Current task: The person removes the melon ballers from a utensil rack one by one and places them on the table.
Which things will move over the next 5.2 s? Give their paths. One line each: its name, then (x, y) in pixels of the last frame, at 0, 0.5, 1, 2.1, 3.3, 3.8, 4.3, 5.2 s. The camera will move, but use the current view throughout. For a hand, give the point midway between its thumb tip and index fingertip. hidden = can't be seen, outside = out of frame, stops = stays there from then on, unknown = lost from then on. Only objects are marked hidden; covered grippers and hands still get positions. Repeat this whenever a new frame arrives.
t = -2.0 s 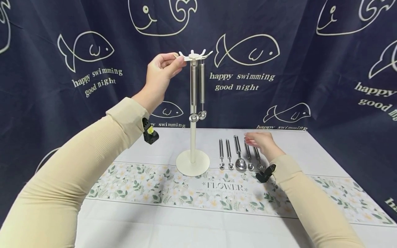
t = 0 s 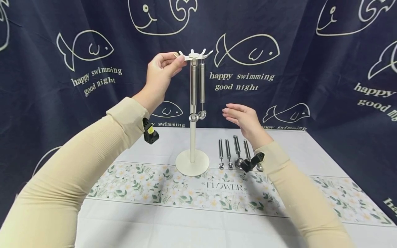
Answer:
steel melon baller: (202, 90) (202, 90) (202, 90) (208, 90) (219, 90) (225, 93) (231, 96) (241, 104)
right hand: (230, 107) (223, 100) (210, 92) (212, 90) (222, 91) (229, 93) (236, 96) (245, 105)

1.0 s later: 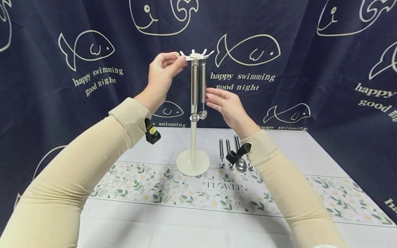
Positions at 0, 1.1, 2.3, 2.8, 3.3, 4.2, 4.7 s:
steel melon baller: (203, 90) (209, 90) (220, 90) (226, 93) (232, 96) (242, 104) (253, 113)
right hand: (211, 93) (213, 90) (223, 91) (230, 94) (236, 96) (246, 105) (257, 113)

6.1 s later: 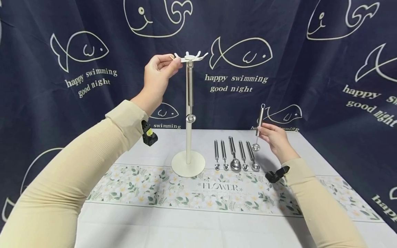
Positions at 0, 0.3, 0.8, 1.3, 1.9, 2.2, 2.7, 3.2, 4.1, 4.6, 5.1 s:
steel melon baller: (259, 127) (262, 133) (263, 143) (262, 150) (261, 154) stops
right hand: (264, 126) (266, 133) (265, 141) (265, 148) (265, 152) (266, 154) (266, 154) (265, 154) (266, 154) (269, 154) (266, 145)

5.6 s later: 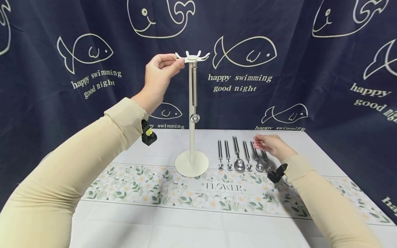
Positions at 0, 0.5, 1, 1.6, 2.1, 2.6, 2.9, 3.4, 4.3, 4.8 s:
steel melon baller: (195, 92) (195, 92) (195, 92) (195, 92) (195, 92) (195, 92) (195, 94) (195, 95) (199, 95) (211, 97)
right hand: (259, 137) (248, 132) (241, 122) (229, 109) (214, 99) (202, 94) (200, 92) (198, 93) (204, 93) (216, 96)

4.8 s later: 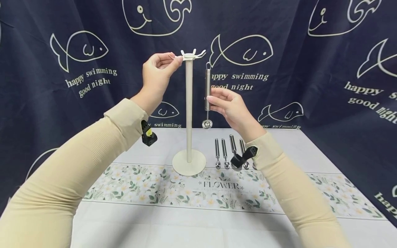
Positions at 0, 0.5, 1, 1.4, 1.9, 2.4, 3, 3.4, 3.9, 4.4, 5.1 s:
steel melon baller: (208, 95) (219, 100) (230, 109) (239, 114) (253, 122) (263, 132) (273, 140) (273, 148) (273, 152) (270, 154) (270, 155)
right hand: (213, 95) (224, 99) (235, 108) (245, 112) (258, 120) (269, 129) (277, 138) (278, 144) (275, 149) (277, 153) (277, 153)

